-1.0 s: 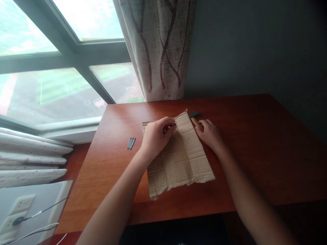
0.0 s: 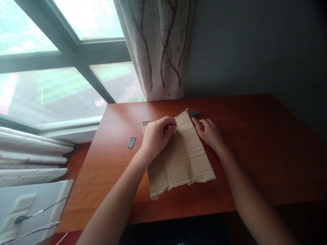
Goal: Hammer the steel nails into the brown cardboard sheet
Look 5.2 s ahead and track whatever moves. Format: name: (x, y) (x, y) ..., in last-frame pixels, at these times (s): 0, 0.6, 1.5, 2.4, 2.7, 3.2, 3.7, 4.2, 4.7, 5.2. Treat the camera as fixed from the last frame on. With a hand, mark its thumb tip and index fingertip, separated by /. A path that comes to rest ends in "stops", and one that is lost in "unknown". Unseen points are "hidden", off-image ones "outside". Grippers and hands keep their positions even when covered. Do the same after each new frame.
hammer with wooden handle: (197, 122) (197, 122) (201, 120) (195, 117) (194, 116) (199, 115) (198, 117) (196, 118) (196, 119) (198, 119)
left hand: (173, 127)/(175, 127) (173, 127)/(174, 127) (173, 128)/(175, 128) (174, 128)/(177, 129) (174, 128)/(177, 128) (174, 128)/(177, 128) (174, 128)/(177, 128) (174, 128)/(176, 129) (174, 129)/(177, 128) (174, 150)/(175, 151)
right hand: (197, 126)/(198, 124) (198, 126)/(198, 124) (202, 123)/(202, 125) (199, 122)/(207, 128) (198, 121)/(205, 127) stops

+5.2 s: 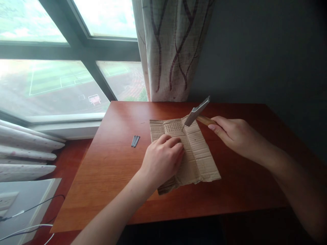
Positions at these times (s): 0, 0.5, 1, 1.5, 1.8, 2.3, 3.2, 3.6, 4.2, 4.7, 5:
hammer with wooden handle: (206, 121) (202, 121) (201, 123) (202, 123) (200, 125) (201, 125) (218, 118) (213, 123) (206, 125) stops
left hand: (181, 150)/(181, 151) (182, 151)/(183, 151) (181, 151)/(183, 151) (182, 151)/(183, 151) (181, 151)/(183, 151) (182, 151)/(183, 150) (181, 151)/(182, 151) (181, 151)/(183, 150) (181, 151)/(183, 150) (154, 133)/(159, 130) (131, 140)/(130, 142)
right hand: (210, 126)/(211, 130) (206, 126)/(208, 130) (206, 128)/(206, 131) (205, 127)/(206, 130) (204, 130)/(205, 133) (204, 129)/(205, 133) (213, 125)/(213, 122) (210, 127)/(210, 122) (206, 130)/(206, 127) stops

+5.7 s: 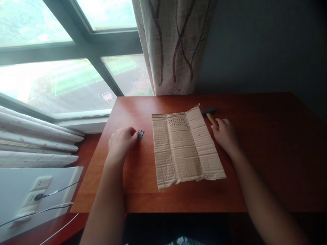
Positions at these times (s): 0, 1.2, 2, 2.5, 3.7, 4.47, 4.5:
steel nail: (138, 134) (183, 119) (183, 122) stops
left hand: (137, 134)/(136, 136) (182, 120)/(183, 120) (181, 122)/(181, 122) (181, 122)/(182, 123) stops
right hand: (213, 125)/(214, 121) (213, 125)/(213, 122) (213, 125)/(212, 121) (213, 125)/(213, 121) (216, 122)/(226, 134) stops

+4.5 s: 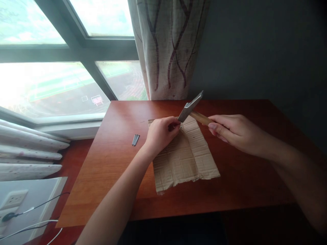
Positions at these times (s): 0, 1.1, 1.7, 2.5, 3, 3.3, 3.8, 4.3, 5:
hammer with wooden handle: (202, 119) (202, 121) (202, 122) (197, 124) (196, 125) (195, 125) (196, 122) (196, 123) (222, 114)
left hand: (177, 127)/(179, 127) (176, 128)/(178, 129) (183, 146)/(183, 146) stops
right hand: (207, 125)/(216, 135) (207, 127)/(217, 137) (208, 129)/(216, 139) (204, 132)/(211, 140) (202, 132)/(204, 138) (201, 131)/(206, 139) (201, 129)/(207, 137) (202, 130)/(207, 138) (221, 117)/(217, 116)

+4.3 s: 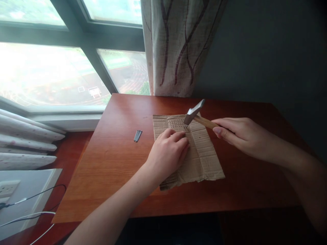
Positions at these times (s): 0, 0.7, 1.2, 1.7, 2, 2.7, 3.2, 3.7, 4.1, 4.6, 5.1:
hammer with wooden handle: (205, 122) (233, 114) (265, 114) (262, 111) (274, 109) (276, 116) stops
steel nail: hidden hidden hidden hidden hidden (136, 135) (136, 134) (134, 121) (186, 118) (181, 122) (182, 123)
left hand: (189, 145)/(188, 144) (188, 144)/(188, 145) (187, 145)/(188, 145) (183, 140)/(185, 137) (141, 121)/(142, 119) (136, 134)/(134, 137) (136, 134)/(134, 136) (137, 124)/(133, 124) (185, 122)/(184, 121) (182, 123)/(180, 123) (182, 124)/(181, 125)
right hand: (213, 130)/(215, 138) (232, 117)/(226, 116) (252, 115)/(254, 120) (242, 121)/(241, 136) (243, 118)/(243, 130) (240, 121)/(239, 134) stops

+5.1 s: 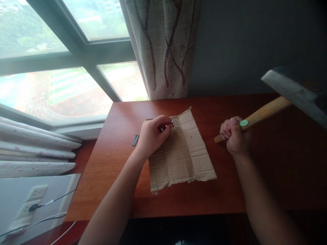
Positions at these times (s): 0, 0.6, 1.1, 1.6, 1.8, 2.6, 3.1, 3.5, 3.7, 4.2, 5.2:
hammer with wooden handle: (268, 110) (267, 110) (266, 110) (252, 108) (226, 107) (198, 115) (201, 114) (196, 117) (197, 118) (200, 115) (197, 120)
right hand: (232, 118)/(233, 132) (231, 118)/(232, 132) (231, 119)/(231, 132) (225, 121)/(227, 128) (223, 126)/(226, 133) (212, 129)/(232, 135) (213, 129)/(233, 135) (211, 131)/(230, 137) (210, 131)/(230, 138) (211, 130)/(231, 137) (209, 133)/(226, 140)

